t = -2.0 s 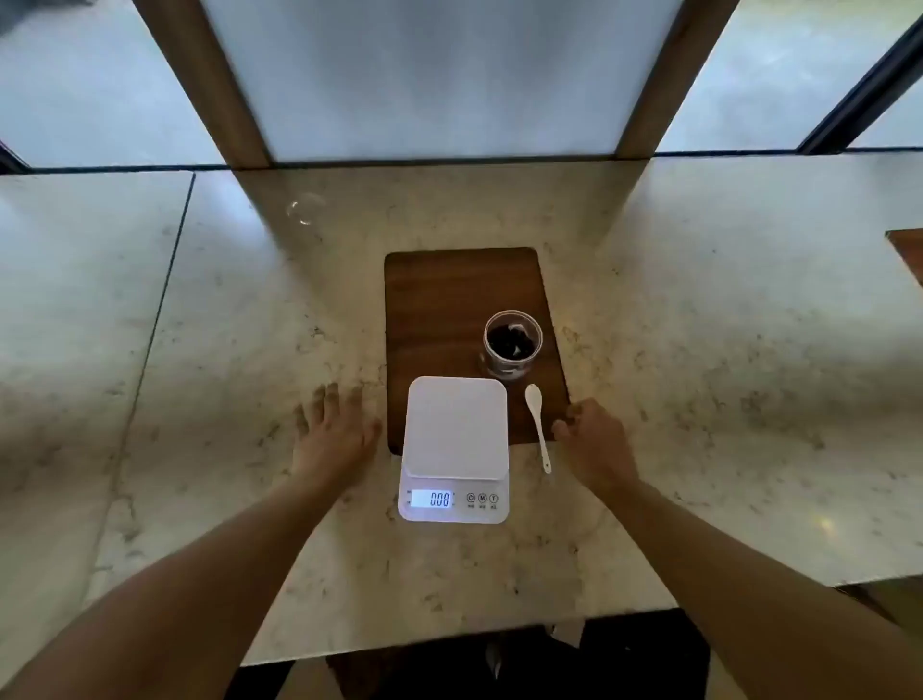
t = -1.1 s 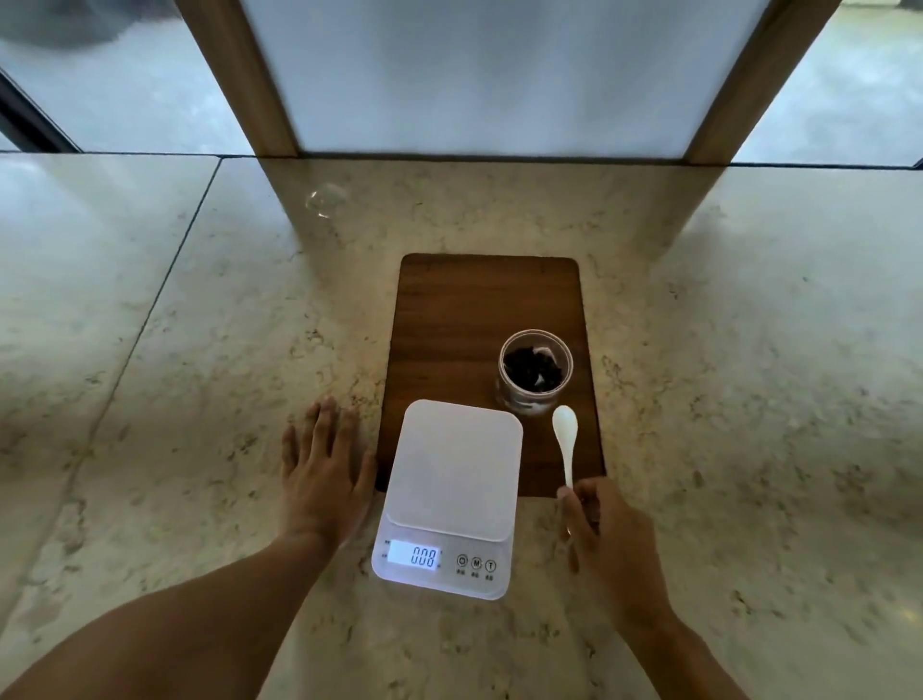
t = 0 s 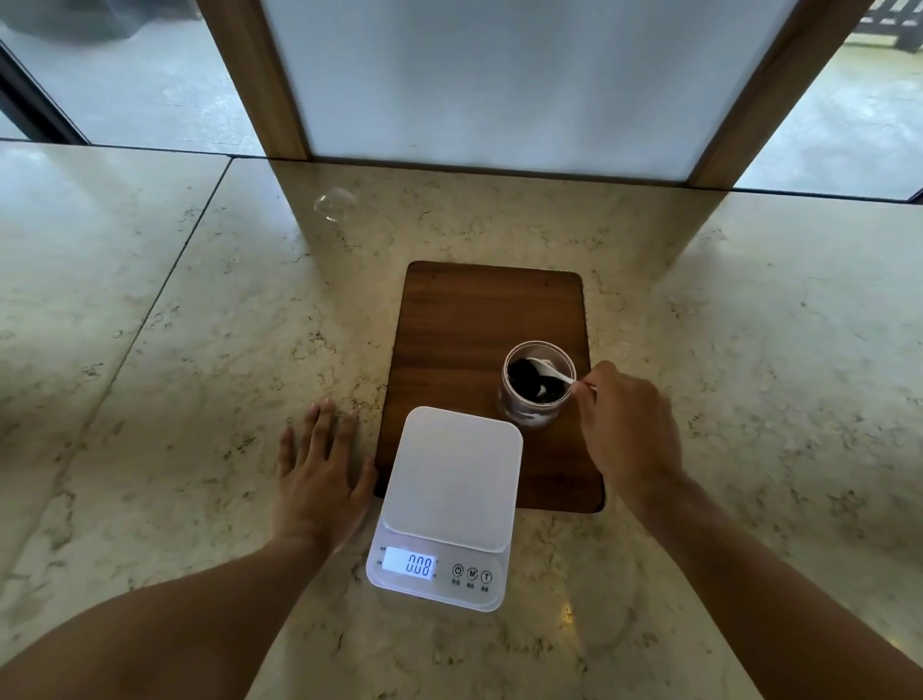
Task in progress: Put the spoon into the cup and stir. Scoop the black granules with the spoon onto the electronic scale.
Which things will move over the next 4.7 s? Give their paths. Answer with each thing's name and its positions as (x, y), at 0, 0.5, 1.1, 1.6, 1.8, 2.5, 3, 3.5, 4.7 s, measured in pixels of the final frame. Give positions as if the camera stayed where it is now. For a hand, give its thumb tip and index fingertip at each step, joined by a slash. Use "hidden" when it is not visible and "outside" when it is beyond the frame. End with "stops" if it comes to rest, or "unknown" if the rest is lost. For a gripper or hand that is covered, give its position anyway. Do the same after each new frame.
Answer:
small white spoon: (561, 377) (557, 383) (553, 395) (552, 393) (552, 393) (560, 393) (507, 453) (495, 472) (559, 375)
spoonful of black granules: hidden hidden hidden (521, 382) (521, 381) (529, 378) (474, 438) (461, 465) (458, 477)
right hand: (578, 380)/(590, 389) (583, 375)/(593, 387) (570, 385)/(575, 411) (576, 390)/(578, 417) (577, 391)/(577, 415) (593, 400)/(592, 426) (538, 455)/(538, 479) (529, 483)/(528, 500) (569, 380)/(577, 386)

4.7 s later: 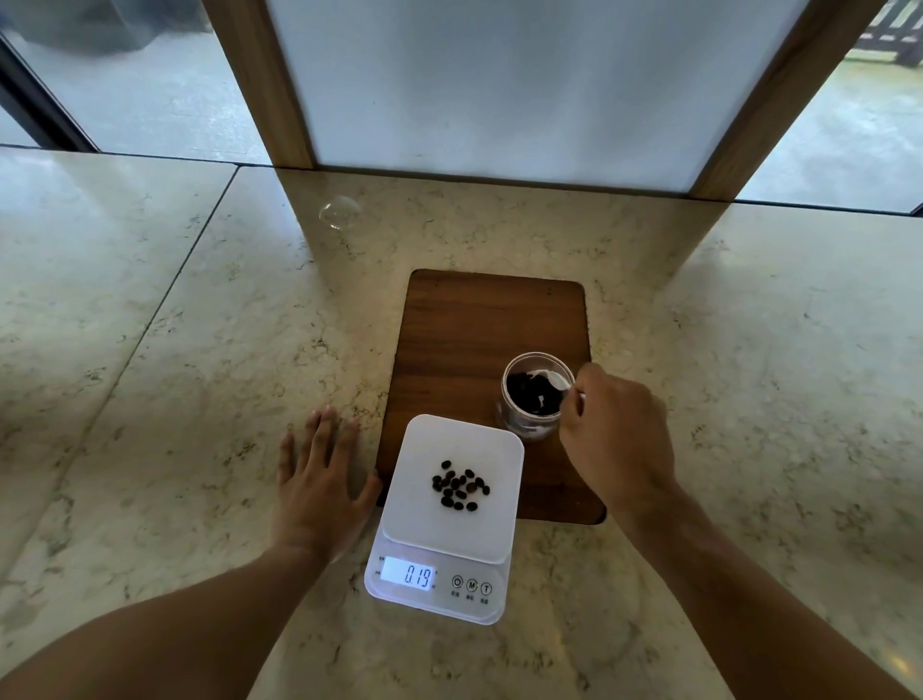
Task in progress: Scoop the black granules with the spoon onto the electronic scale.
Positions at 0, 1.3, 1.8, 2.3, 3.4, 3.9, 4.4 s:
small white spoon: (561, 384) (552, 397) (554, 397) (555, 395) (537, 425) (504, 485) (499, 475)
spoonful of black granules: hidden hidden (525, 384) (526, 379) (502, 412) (472, 474) (454, 481)
right hand: (571, 389)/(579, 395) (575, 390)/(581, 420) (577, 394)/(583, 423) (583, 397)/(583, 420) (573, 430)/(572, 450) (537, 484)/(538, 505) (536, 483)/(540, 501)

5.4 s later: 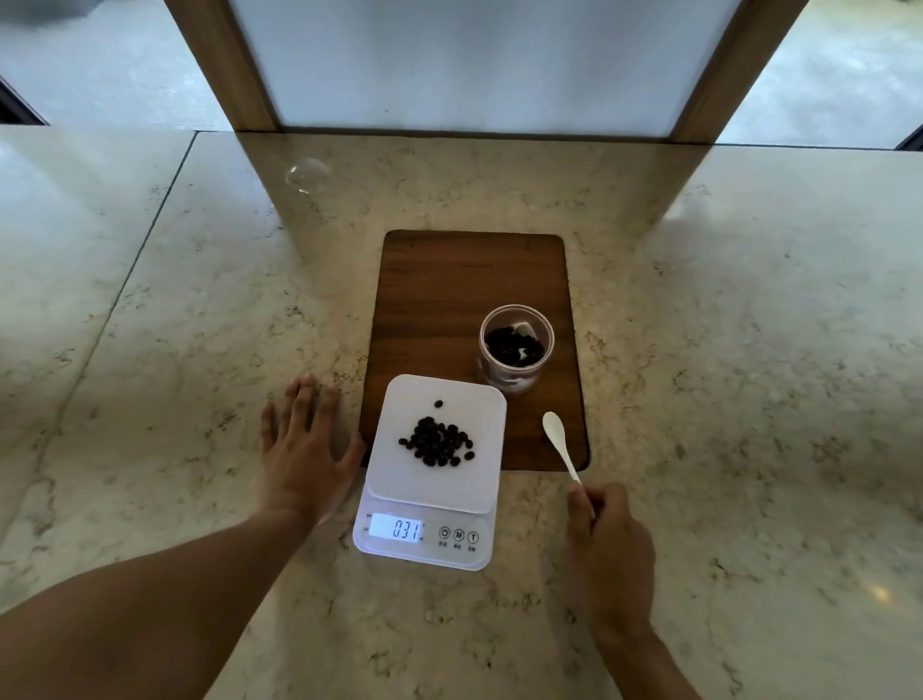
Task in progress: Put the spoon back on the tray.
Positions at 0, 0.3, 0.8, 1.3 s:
right hand: (577, 485)/(579, 500) (560, 489)/(565, 504) stops

